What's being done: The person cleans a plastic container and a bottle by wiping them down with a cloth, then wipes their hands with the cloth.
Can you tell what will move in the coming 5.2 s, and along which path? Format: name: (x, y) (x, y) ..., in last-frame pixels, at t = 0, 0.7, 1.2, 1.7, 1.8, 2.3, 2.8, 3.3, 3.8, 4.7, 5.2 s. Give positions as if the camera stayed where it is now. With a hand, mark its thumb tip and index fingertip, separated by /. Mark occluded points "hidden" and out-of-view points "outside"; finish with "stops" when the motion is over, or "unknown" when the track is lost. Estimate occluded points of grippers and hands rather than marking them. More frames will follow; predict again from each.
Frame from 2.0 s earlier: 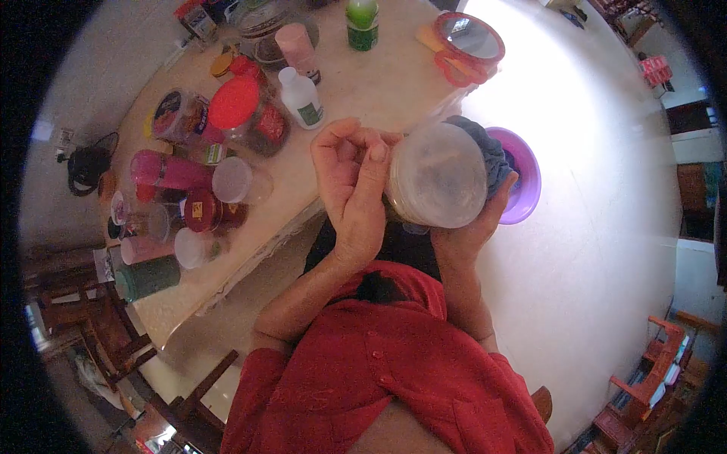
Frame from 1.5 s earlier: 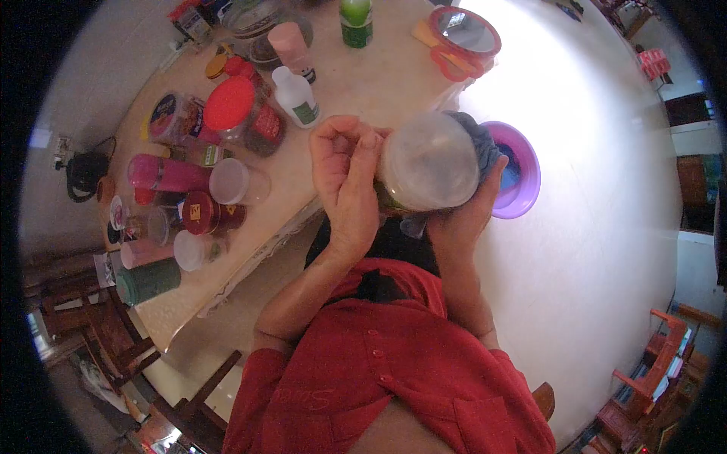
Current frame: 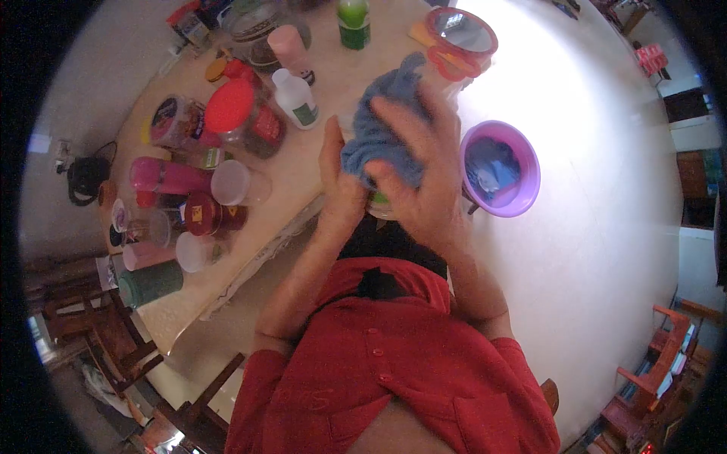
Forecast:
clear plastic jar with green label: (381, 195) (400, 158) (389, 164) (359, 129) (357, 123) (346, 106) (392, 176) (415, 195) (371, 144) (405, 156) (384, 156)
blue cloth: (386, 123) (446, 152) (433, 140) (422, 145) (410, 153) (398, 135) (414, 148) (425, 149) (422, 165) (457, 166) (440, 162)
left hand: (354, 134)/(358, 118) (423, 168)/(362, 105) (371, 144)/(358, 117) (318, 109)/(354, 95) (315, 104)/(354, 93) (326, 113)/(329, 99) (416, 195)/(370, 126) (426, 224)/(401, 155) (386, 149)/(348, 107) (430, 182)/(374, 108) (391, 153)/(348, 97)
right hand: (364, 168)/(379, 109) (464, 138)/(444, 125) (453, 129)/(426, 120) (399, 180)/(433, 139) (380, 187)/(417, 150) (371, 182)/(390, 139) (406, 164)/(398, 126) (405, 116)/(392, 129) (424, 154)/(414, 133) (475, 173)/(469, 130) (457, 140)/(427, 126)

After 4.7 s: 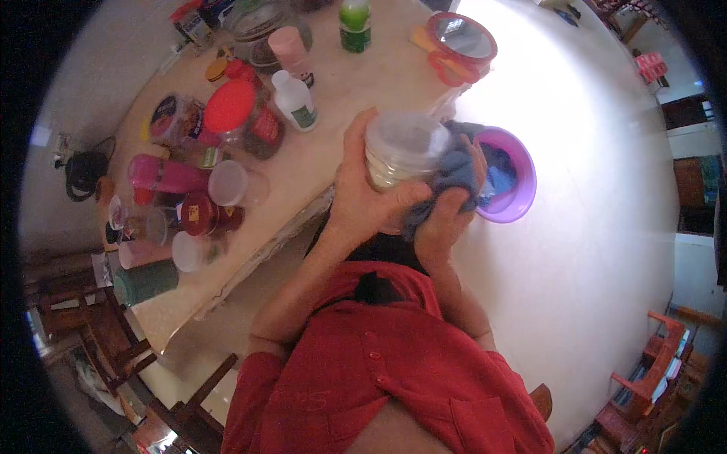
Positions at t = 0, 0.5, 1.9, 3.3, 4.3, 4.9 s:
clear plastic jar with green label: (403, 161) (383, 161) (398, 168) (393, 156) (396, 180) (358, 142)
blue cloth: (454, 173) (437, 167) (438, 161) (442, 181) (443, 144) (422, 157)
left hand: (428, 188)/(373, 113) (389, 158)/(348, 101) (406, 199)/(363, 109) (410, 202)/(368, 115) (410, 216)/(377, 129) (351, 156)/(310, 123)
right hand: (472, 179)/(467, 137) (455, 146)/(426, 132) (456, 128)/(419, 121) (426, 207)/(454, 159) (474, 130)/(433, 113) (432, 152)/(419, 128)

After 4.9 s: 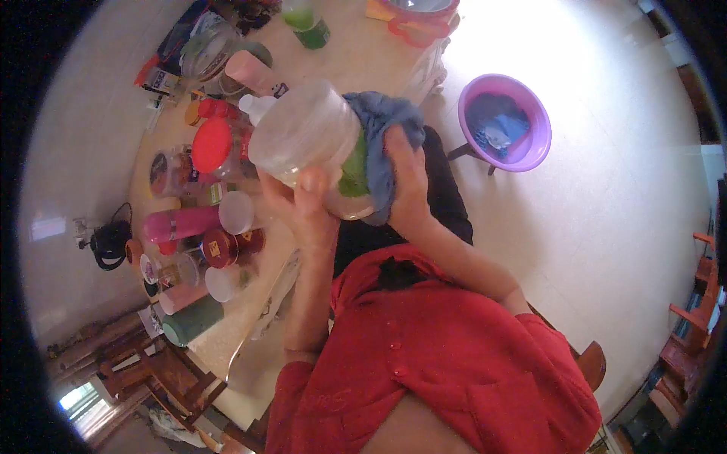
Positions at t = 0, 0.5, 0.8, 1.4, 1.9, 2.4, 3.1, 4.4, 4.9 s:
clear plastic jar with green label: (316, 145) (343, 128) (321, 153) (346, 137) (362, 169) (334, 155) (357, 148) (338, 151) (344, 155)
blue cloth: (386, 136) (419, 132) (400, 151) (416, 147) (425, 197) (415, 138) (417, 185) (415, 143) (415, 150)
left hand: (310, 163)/(272, 141) (358, 189)/(260, 125) (358, 195)/(277, 144) (409, 203)/(267, 137) (407, 237)/(304, 125) (388, 189)/(263, 154) (398, 205)/(280, 117) (392, 187)/(277, 148) (378, 184)/(282, 140)
right hand: (391, 129)/(376, 107) (423, 117)/(399, 106) (375, 183)/(392, 130) (415, 124)/(381, 116) (424, 129)/(385, 126) (420, 136)/(407, 111) (418, 122)/(382, 119) (425, 132)/(403, 114) (437, 123)/(395, 111)

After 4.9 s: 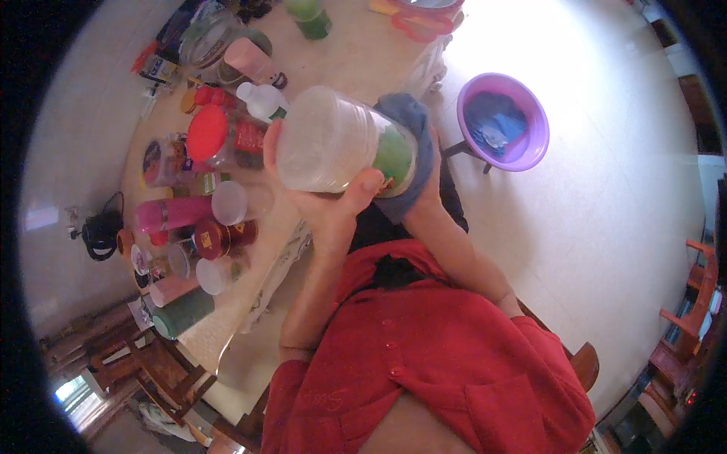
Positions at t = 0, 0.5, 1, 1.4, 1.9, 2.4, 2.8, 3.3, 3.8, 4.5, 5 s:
clear plastic jar with green label: (343, 144) (352, 132) (368, 149) (363, 132) (332, 153) (376, 154) (389, 135) (398, 163) (380, 136) (365, 148) (356, 133)
blue cloth: (416, 142) (422, 145) (425, 128) (428, 125) (407, 157) (411, 105) (404, 191) (406, 105) (403, 185) (426, 141) (410, 184)
left hand: (378, 173)/(279, 127) (378, 171)/(270, 126) (409, 192)/(299, 124) (377, 175)/(285, 113) (333, 162)/(291, 122) (400, 213)/(327, 110) (418, 199)/(326, 113) (409, 223)/(356, 116) (418, 188)/(317, 113) (394, 180)/(316, 110) (403, 155)/(304, 119)
right hand: (440, 116)/(397, 102) (416, 118)/(388, 110) (413, 144)/(385, 127) (430, 120)/(393, 108) (401, 168)/(394, 124) (420, 114)/(393, 104) (439, 113)/(402, 108) (402, 135)/(391, 125) (417, 125)/(398, 115) (418, 126)/(390, 114) (411, 136)/(381, 121)

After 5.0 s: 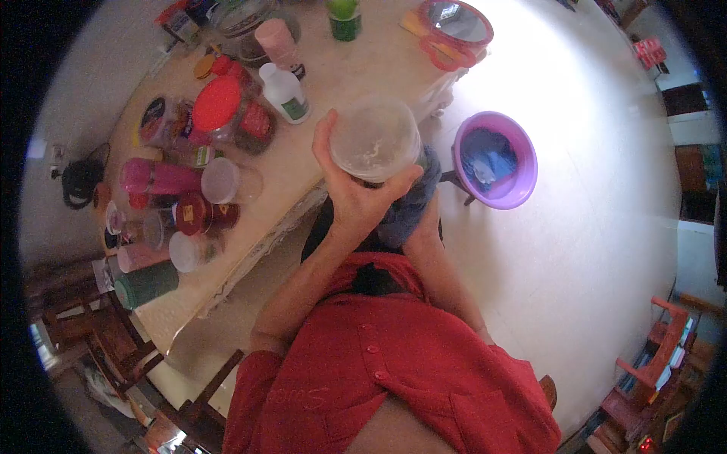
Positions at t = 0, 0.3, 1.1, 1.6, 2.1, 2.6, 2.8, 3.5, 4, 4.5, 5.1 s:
clear plastic jar with green label: (375, 142) (380, 143) (396, 182) (375, 166) (412, 157) (410, 165) (419, 177) (430, 163) (381, 155) (397, 174) (370, 154)
blue cloth: (411, 202) (428, 161) (407, 146) (418, 177) (416, 221) (413, 220) (411, 220) (406, 218) (439, 173) (414, 227) (432, 159)
left hand: (418, 173)/(331, 116) (409, 173)/(341, 113) (410, 218)/(381, 139) (397, 190)/(352, 125) (425, 195)/(357, 115) (434, 212)/(363, 126) (433, 233)/(388, 133) (425, 221)/(395, 139) (420, 205)/(341, 117) (405, 222)/(371, 120) (419, 203)/(328, 123)
right hand: (423, 157)/(398, 136) (438, 154)/(416, 142) (396, 143)/(396, 126) (430, 148)/(406, 144) (445, 161)/(416, 144) (439, 159)/(424, 142) (429, 149)/(403, 140) (441, 148)/(415, 135) (444, 164)/(442, 144) (429, 158)/(404, 148) (429, 157)/(411, 147)

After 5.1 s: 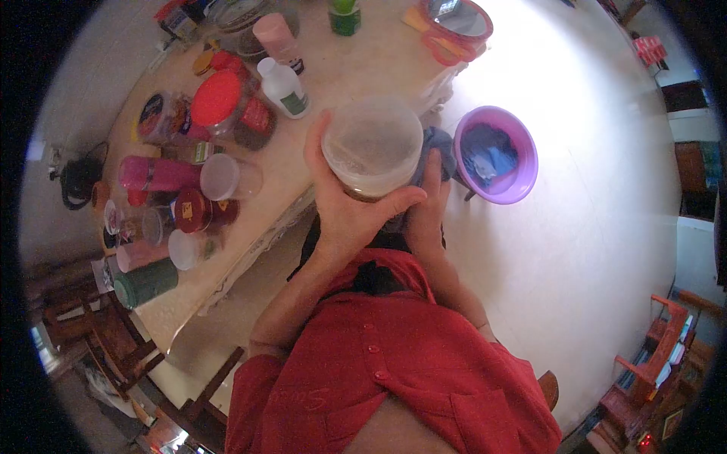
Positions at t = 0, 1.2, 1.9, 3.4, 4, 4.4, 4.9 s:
clear plastic jar with green label: (373, 148) (355, 148) (392, 166) (391, 164) (390, 190) (387, 163) (385, 180)
blue cloth: (435, 153) (417, 158) (411, 219) (430, 171) (427, 167) (425, 166) (427, 173)
left hand: (424, 197)/(330, 116) (408, 185)/(322, 122) (405, 206)/(347, 114) (408, 201)/(351, 128) (404, 210)/(370, 130) (410, 202)/(352, 133) (396, 180)/(352, 125)
right hand: (432, 151)/(413, 141) (415, 159)/(408, 141) (411, 148)/(384, 141) (446, 150)/(419, 142) (450, 140)/(412, 133) (448, 141)/(415, 135) (447, 133)/(408, 130)

